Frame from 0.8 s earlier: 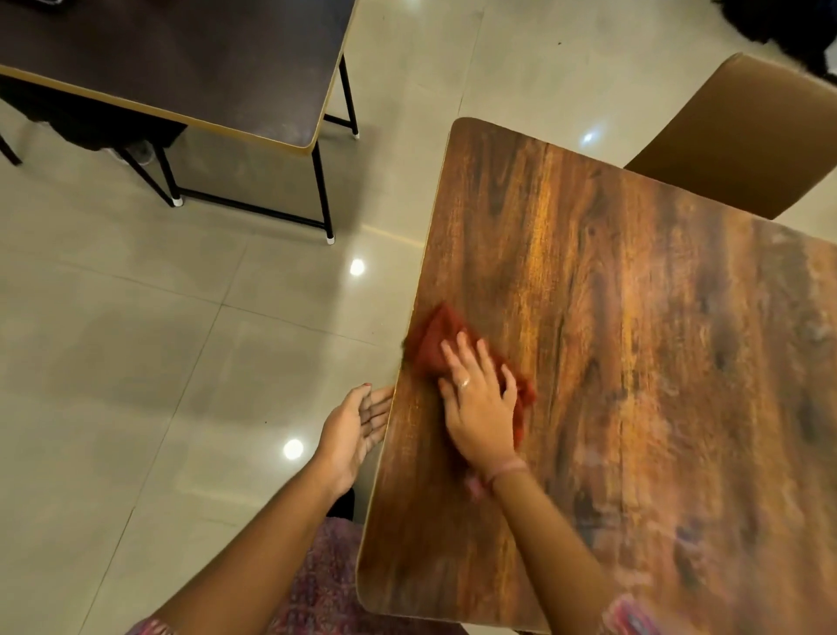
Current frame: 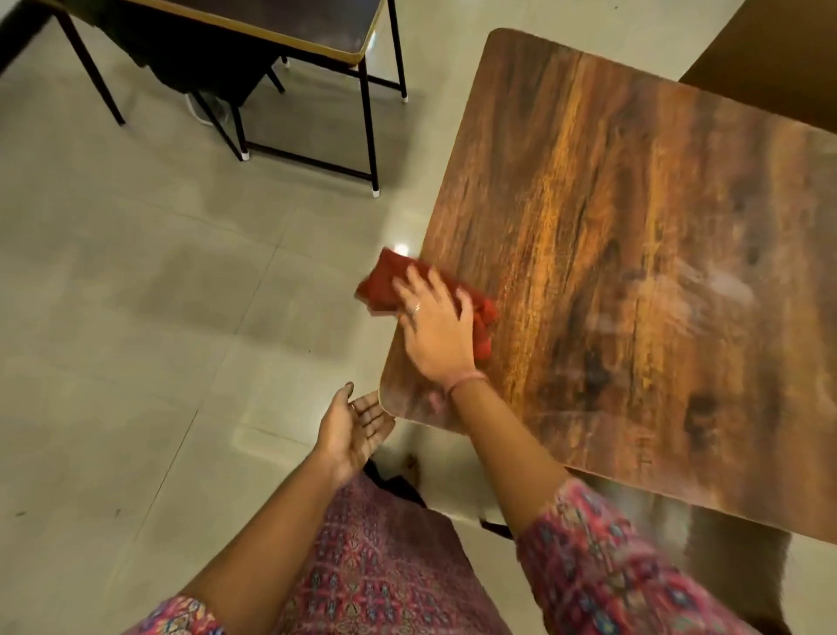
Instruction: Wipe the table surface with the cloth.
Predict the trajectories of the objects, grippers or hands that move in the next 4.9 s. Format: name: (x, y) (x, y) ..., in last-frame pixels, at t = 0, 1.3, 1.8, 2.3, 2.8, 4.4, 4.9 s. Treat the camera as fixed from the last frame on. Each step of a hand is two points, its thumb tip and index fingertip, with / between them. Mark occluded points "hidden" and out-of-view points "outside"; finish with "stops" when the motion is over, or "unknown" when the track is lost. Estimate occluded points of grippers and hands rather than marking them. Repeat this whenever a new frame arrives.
red cloth: (426, 301) (686, 377) (699, 290) (605, 365) (567, 379) hidden (477, 290)
left hand: (353, 386)/(389, 397) (437, 373)/(458, 394) (511, 292)/(527, 310) (513, 270)/(532, 273) (519, 310)/(536, 316) (422, 335)/(442, 342) (414, 274)/(434, 273)
right hand: (405, 313)/(397, 280) (664, 350)/(687, 337) (686, 298)/(689, 268) (594, 394)/(571, 361) (558, 387)/(561, 347) unknown

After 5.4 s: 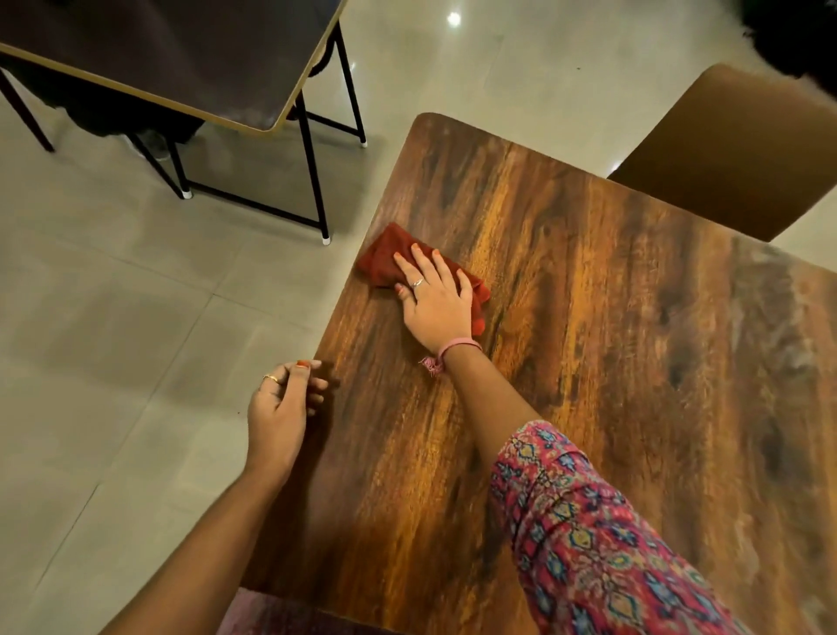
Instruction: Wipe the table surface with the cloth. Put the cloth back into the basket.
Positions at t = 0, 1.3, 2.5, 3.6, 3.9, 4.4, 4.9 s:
red cloth: (424, 276) (456, 126) (294, 601) outside outside hidden outside
left hand: (299, 365)/(321, 365) (354, 273)/(360, 281) (227, 623)/(251, 619) outside outside unknown
right hand: (403, 285)/(399, 256) (442, 122)/(451, 103) outside/(246, 603) outside outside unknown

